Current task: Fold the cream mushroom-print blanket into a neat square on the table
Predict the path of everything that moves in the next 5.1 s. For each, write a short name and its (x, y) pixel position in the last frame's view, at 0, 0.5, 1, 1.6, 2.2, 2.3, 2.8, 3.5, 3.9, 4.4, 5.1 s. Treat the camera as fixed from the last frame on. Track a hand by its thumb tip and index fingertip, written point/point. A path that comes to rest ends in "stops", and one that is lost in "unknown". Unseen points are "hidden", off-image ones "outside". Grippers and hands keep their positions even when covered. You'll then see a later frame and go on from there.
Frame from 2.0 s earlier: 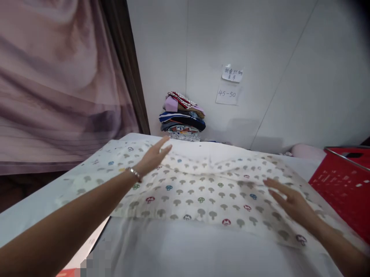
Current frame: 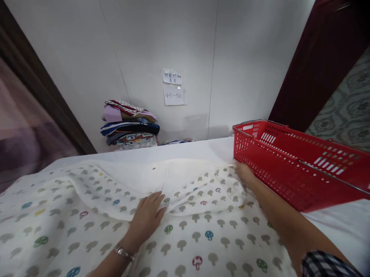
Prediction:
cream mushroom-print blanket: (162, 219) (163, 217) (150, 236) (144, 242) (144, 245) (143, 248) (142, 254) (141, 255) (144, 249) (146, 247) (148, 262)
left hand: (163, 207)/(165, 197) (164, 209)/(165, 201) (192, 222)/(203, 227) (201, 234)/(200, 224) (205, 237)/(204, 233) (206, 241)/(203, 232) (206, 248)/(197, 239) (205, 249)/(205, 237) (196, 221)/(200, 207) (193, 213)/(197, 211) (189, 209)/(194, 208)

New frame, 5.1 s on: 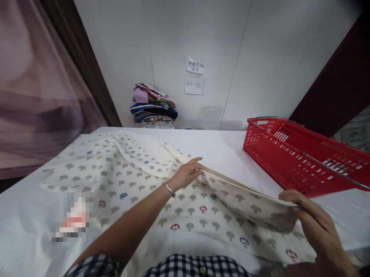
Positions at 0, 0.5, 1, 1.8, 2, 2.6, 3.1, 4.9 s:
cream mushroom-print blanket: (173, 192) (168, 189) (163, 186) (161, 185) (160, 185) (159, 186) (166, 194) (165, 194)
left hand: (201, 172)/(205, 172) (209, 177)/(209, 181) (204, 180)/(205, 180) (199, 182)/(197, 187) (200, 182)/(197, 187) (197, 180)/(194, 184) (213, 186)/(212, 186) (159, 155)/(158, 156)
right hand: (290, 205)/(283, 204) (302, 180)/(303, 173) (289, 173)/(285, 167) (263, 177)/(259, 177) (265, 175)/(263, 176) (267, 175)/(268, 177) (212, 194)/(206, 182) unknown

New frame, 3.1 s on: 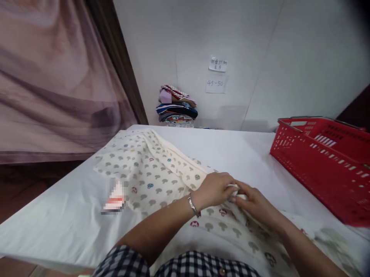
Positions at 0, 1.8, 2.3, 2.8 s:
cream mushroom-print blanket: (188, 189) (185, 189) (195, 182) (199, 197)
left hand: (236, 188)/(234, 188) (180, 151)/(179, 152) (177, 144)/(178, 143) (198, 165)/(197, 168)

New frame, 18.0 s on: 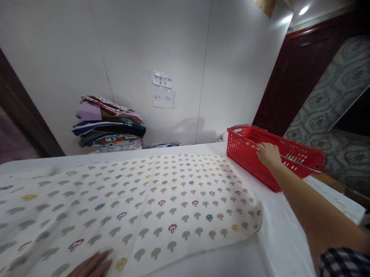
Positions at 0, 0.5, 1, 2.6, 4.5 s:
cream mushroom-print blanket: hidden (127, 205) (125, 208) (140, 216) (161, 221)
right hand: (257, 152)/(256, 149) (265, 203)/(269, 206) (256, 211)/(262, 216) (164, 271)/(155, 257) outside/(116, 276)

